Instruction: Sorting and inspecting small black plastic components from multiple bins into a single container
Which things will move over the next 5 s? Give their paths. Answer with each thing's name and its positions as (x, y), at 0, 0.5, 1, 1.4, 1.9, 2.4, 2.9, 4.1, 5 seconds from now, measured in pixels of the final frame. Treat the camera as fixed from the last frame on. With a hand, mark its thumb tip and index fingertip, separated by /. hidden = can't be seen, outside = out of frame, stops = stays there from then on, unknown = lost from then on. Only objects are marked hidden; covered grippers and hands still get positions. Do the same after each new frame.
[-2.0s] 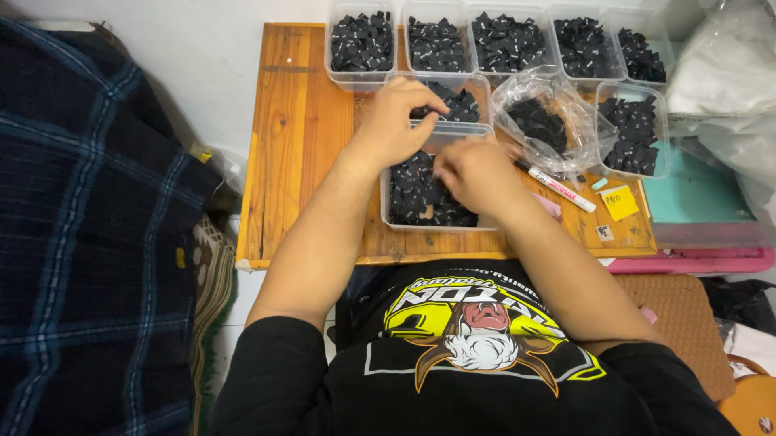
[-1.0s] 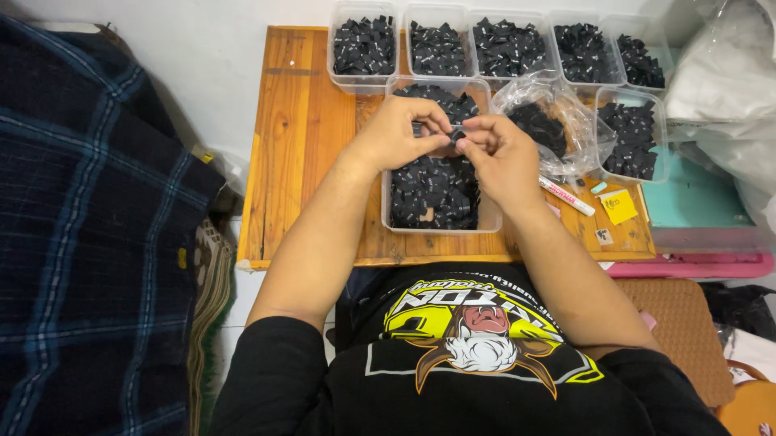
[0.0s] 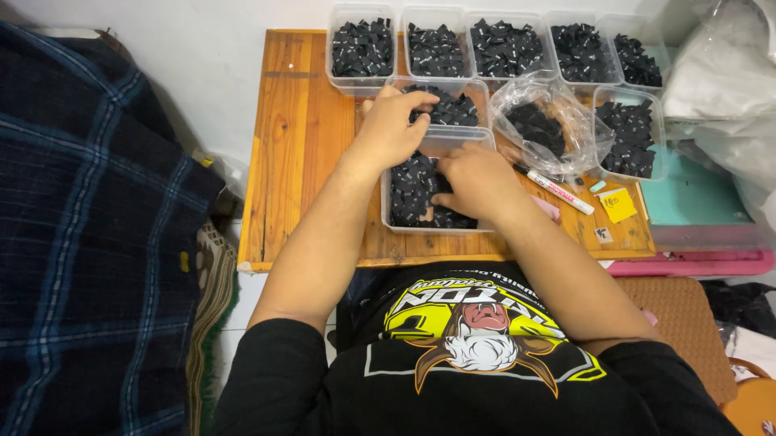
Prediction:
left hand: (423, 117)/(441, 103) (439, 126)/(447, 124) (440, 145)/(448, 130) (436, 134)/(442, 132) (447, 145)/(446, 132) (444, 144)/(446, 135) (450, 148)/(449, 127) (434, 114)/(444, 102) (444, 146)/(448, 134)
right hand: (435, 203)/(450, 178) (443, 157)/(442, 159) (455, 155)/(456, 141) (442, 186)/(445, 182) (450, 147)/(452, 142) (455, 142)/(455, 130) (458, 139)/(455, 120) (444, 166)/(437, 160) (458, 141)/(460, 121)

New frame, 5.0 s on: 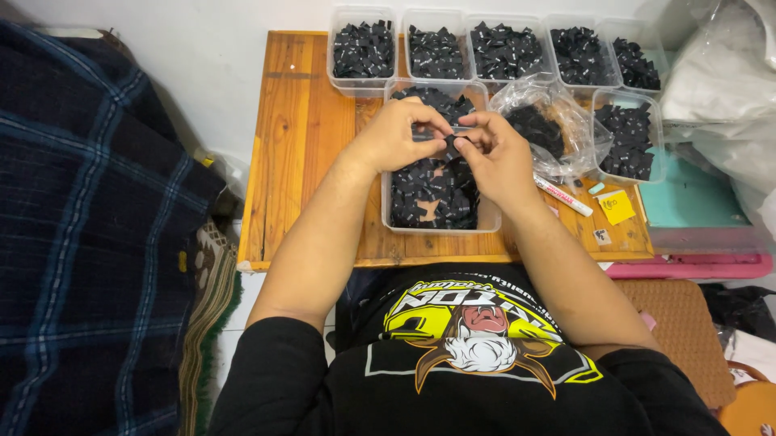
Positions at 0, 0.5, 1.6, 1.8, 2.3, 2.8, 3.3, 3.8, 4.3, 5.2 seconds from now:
small black piece: hidden hidden hidden hidden hidden hidden (444, 151) (454, 128) hidden hidden
left hand: (444, 147)/(449, 135) (446, 144)/(444, 137) (424, 104)/(430, 91) (439, 125)/(443, 124) (444, 141)/(447, 131) (443, 133)/(446, 124) (423, 103)/(424, 97) (451, 131)/(452, 125) (431, 106)/(429, 106) (446, 140)/(447, 128)
right hand: (458, 142)/(461, 122) (451, 149)/(454, 126) (445, 185)/(454, 181) (444, 160)/(446, 154) (450, 151)/(452, 148) (460, 146)/(454, 147) (449, 156)/(447, 152) (459, 137)/(455, 151) (436, 164)/(437, 148) (451, 146)/(447, 138)

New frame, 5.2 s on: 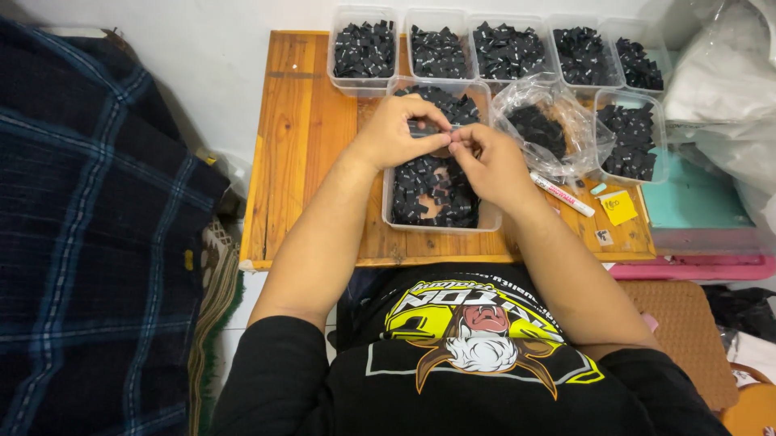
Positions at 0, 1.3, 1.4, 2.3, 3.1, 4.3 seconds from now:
left hand: (448, 140)/(449, 128) (435, 108)/(440, 104) (438, 119)/(440, 116) (447, 144)/(450, 129) (435, 115)/(436, 101) (438, 134)/(439, 124)
right hand: (453, 146)/(449, 138) (444, 193)/(437, 179) (442, 187)/(446, 180) (449, 152)/(455, 132) (456, 161)/(460, 128) (439, 180)/(437, 170)

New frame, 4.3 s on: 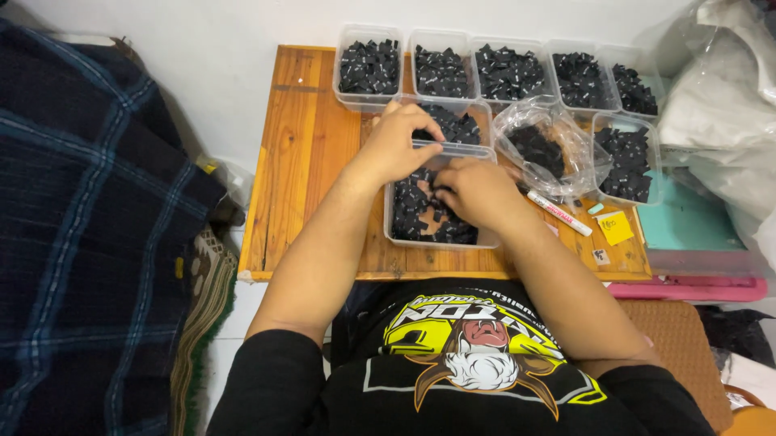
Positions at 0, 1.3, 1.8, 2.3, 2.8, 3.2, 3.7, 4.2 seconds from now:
left hand: (441, 152)/(442, 143) (445, 159)/(443, 146) (426, 128)/(422, 121) (421, 128)/(420, 123) (444, 137)/(447, 129) (446, 162)/(449, 146) (446, 160)/(448, 150) (444, 157)/(443, 148)
right hand: (440, 196)/(438, 186) (443, 173)/(456, 168) (435, 205)/(436, 184) (442, 211)/(443, 196) (443, 174)/(445, 170) (455, 159)/(454, 152) (453, 168)/(453, 150) (452, 167)/(453, 153)

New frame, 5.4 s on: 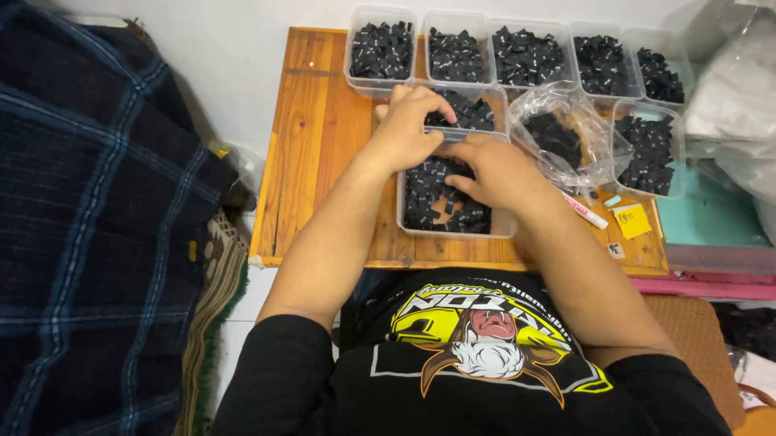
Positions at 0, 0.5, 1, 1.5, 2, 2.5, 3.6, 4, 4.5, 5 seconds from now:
left hand: (438, 137)/(450, 126) (431, 132)/(455, 129) (433, 133)/(456, 129) (431, 134)/(455, 129) (433, 133)/(454, 128) (433, 137)/(454, 124) (452, 153)/(461, 135) (453, 151)/(461, 133) (445, 133)/(457, 120) (441, 113)/(451, 98)
right hand: (446, 182)/(445, 159) (452, 198)/(433, 186) (462, 215)/(459, 203) (427, 210)/(416, 200) (467, 216)/(488, 223) (455, 182)/(456, 173) (459, 153)/(462, 145) (459, 152)/(464, 149) (455, 162)/(459, 162) (449, 174)/(454, 176)

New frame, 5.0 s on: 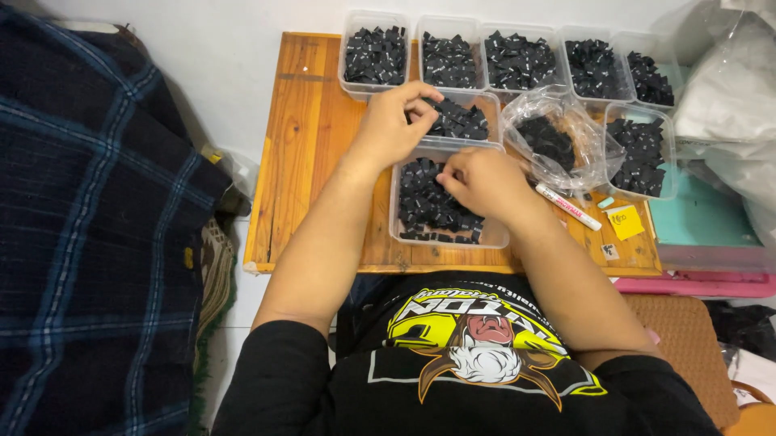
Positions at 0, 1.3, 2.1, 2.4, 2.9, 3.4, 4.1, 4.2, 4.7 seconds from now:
left hand: (435, 118)/(445, 103) (445, 124)/(444, 123) (452, 131)/(448, 128) (438, 114)/(435, 109) (451, 131)/(453, 129) (453, 145)/(455, 132) (445, 116)/(441, 110) (446, 114)/(447, 98) (454, 155)/(462, 123)
right hand: (444, 178)/(448, 180) (451, 155)/(452, 154) (454, 148)/(457, 151) (437, 200)/(443, 180) (458, 151)/(460, 148) (456, 153)/(460, 147) (451, 158)/(452, 159) (453, 149)/(456, 157) (466, 135)/(464, 139)

